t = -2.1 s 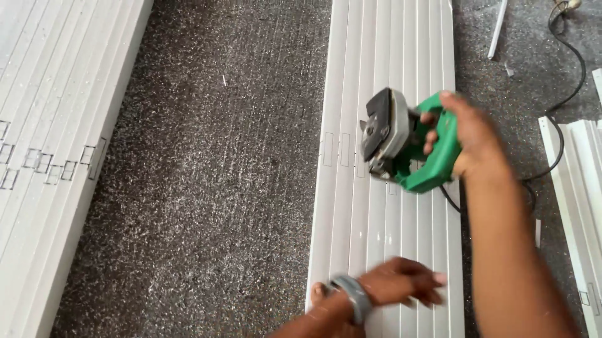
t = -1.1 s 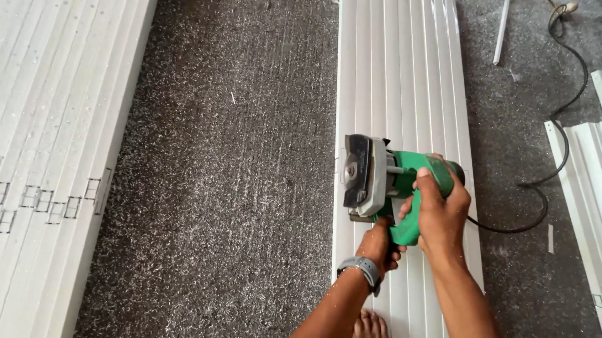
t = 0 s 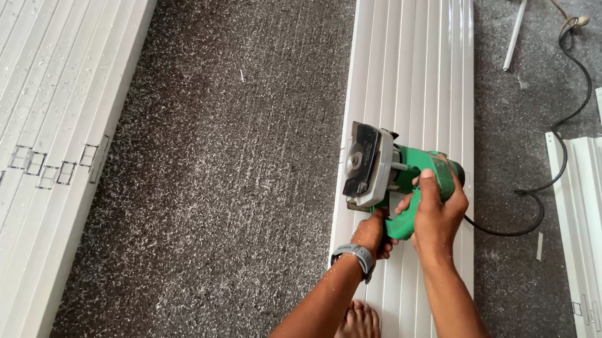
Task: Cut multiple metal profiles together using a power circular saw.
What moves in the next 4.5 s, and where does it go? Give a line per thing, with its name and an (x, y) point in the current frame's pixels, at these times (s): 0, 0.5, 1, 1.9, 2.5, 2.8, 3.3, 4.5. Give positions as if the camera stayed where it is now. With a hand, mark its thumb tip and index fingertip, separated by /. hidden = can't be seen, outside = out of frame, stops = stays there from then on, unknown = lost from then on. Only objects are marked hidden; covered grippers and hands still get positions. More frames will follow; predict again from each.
green circular saw: (398, 176) (393, 167) (395, 160) (407, 173) (402, 169) (401, 160) (413, 163) (412, 169)
left hand: (380, 208)/(392, 227) (378, 199)/(391, 217) (379, 192)/(391, 212) (392, 206)/(402, 225) (389, 202)/(399, 224) (388, 193)/(398, 213) (397, 198)/(409, 219) (398, 202)/(408, 221)
right hand: (425, 173)/(429, 156) (420, 161)/(423, 146) (422, 154)/(427, 138) (437, 167)/(439, 153) (430, 165)/(430, 152) (428, 153)/(430, 141) (445, 153)/(450, 139) (444, 164)/(444, 149)

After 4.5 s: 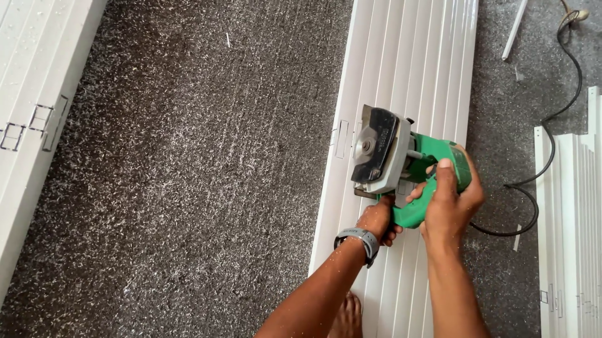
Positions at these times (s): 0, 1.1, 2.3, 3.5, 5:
green circular saw: (407, 163) (418, 163) (410, 157) (424, 175) (414, 160)
left hand: (389, 195)/(399, 215) (401, 195)/(412, 218) (392, 191)/(403, 213) (407, 206)/(417, 230) (394, 194)/(402, 218)
right hand: (444, 161)/(444, 145) (456, 152)/(454, 139) (446, 157)/(443, 146) (459, 162)/(462, 146) (448, 160)/(451, 144)

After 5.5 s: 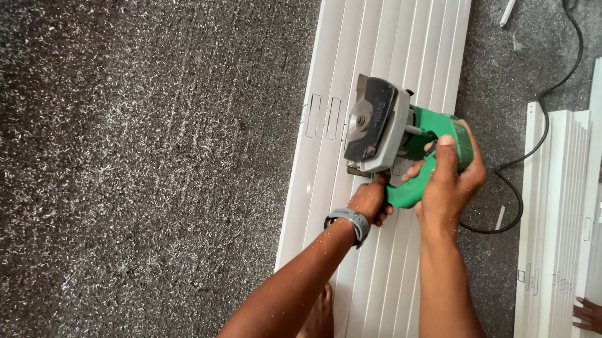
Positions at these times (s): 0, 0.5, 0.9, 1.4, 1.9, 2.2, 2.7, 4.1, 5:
green circular saw: (404, 138) (414, 160) (417, 157) (413, 158) (408, 154) (416, 157) (420, 175) (417, 155) (426, 167)
left hand: (385, 174)/(393, 198) (394, 194)/(402, 219) (396, 191)/(404, 217) (393, 190)/(399, 216) (389, 185)/(399, 207) (394, 192)/(404, 208) (402, 205)/(409, 231) (396, 187)/(403, 208) (405, 199)/(414, 225)
right hand: (448, 138)/(452, 119) (455, 162)/(459, 141) (458, 159)/(459, 140) (452, 161)/(454, 141) (447, 154)/(451, 137) (462, 158)/(468, 138) (463, 173)/(467, 153) (458, 158)/(465, 139) (469, 168)/(476, 148)

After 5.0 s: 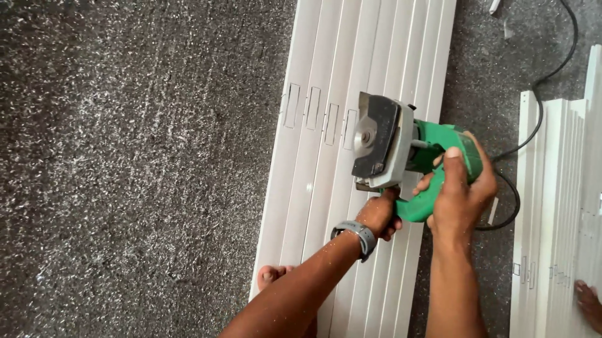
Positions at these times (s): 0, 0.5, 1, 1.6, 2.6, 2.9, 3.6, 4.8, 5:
green circular saw: (413, 153) (419, 156) (411, 149) (409, 149) (409, 139) (434, 161) (418, 132) (390, 121) (386, 135)
left hand: (394, 186)/(402, 213) (402, 192)/(411, 215) (391, 184)/(401, 205) (390, 183)/(398, 207) (391, 172)/(398, 199) (415, 195)/(422, 225) (218, 256)/(180, 266) (124, 61)/(124, 50) (185, 190)/(194, 182)
right hand: (454, 151)/(462, 131) (454, 144)/(464, 127) (446, 144)/(456, 127) (442, 148)/(451, 129) (447, 135)/(456, 117) (474, 145)/(476, 129) (467, 76)/(465, 77) (432, 73)/(435, 83) (419, 73)/(417, 88)

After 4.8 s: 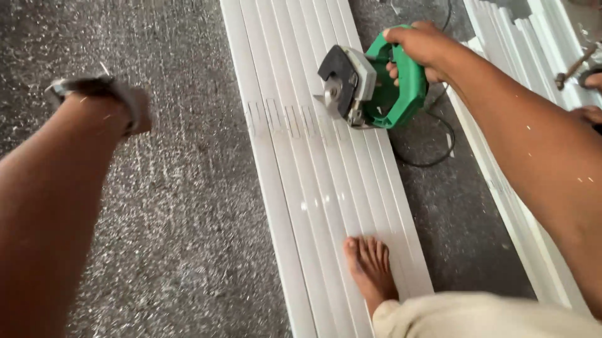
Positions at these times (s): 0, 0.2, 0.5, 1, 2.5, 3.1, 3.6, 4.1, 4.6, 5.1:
green circular saw: (371, 84) (373, 94) (365, 98) (362, 85) (382, 72) (384, 69) (380, 60) (406, 95) (407, 124) (398, 124)
left hand: (140, 111)/(136, 102) (228, 200)/(234, 190) (330, 274)/(343, 264) outside unknown
right hand: (389, 37)/(392, 46) (382, 39)/(382, 52) (377, 33)/(368, 60) (376, 30)/(364, 43) (413, 1)/(404, 26) outside/(379, 17) outside/(377, 9) (435, 54)/(434, 34) (441, 99)/(428, 98) (429, 103)/(421, 104)

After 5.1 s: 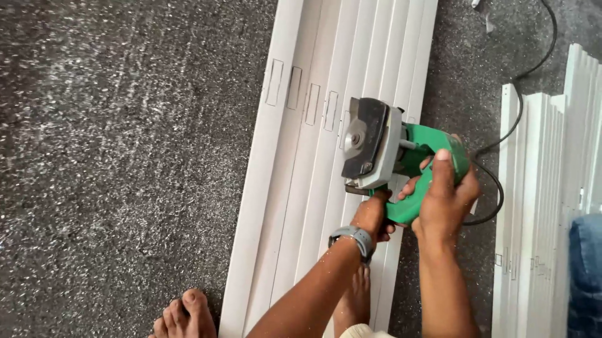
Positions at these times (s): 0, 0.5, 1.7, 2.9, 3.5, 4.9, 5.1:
green circular saw: (402, 158) (402, 152) (403, 140) (414, 157) (407, 147) (409, 135) (418, 140)
left hand: (387, 190)/(397, 206) (385, 185)/(392, 206) (384, 174)/(390, 192) (396, 190)/(407, 211) (392, 181)/(402, 197) (392, 167)/(401, 186) (400, 172)/(410, 189)
right hand: (442, 152)/(433, 148) (441, 152)/(441, 136) (441, 143)/(442, 126) (461, 155)/(452, 152) (450, 149)/(454, 132) (450, 136)/(454, 119) (468, 136)/(472, 120)

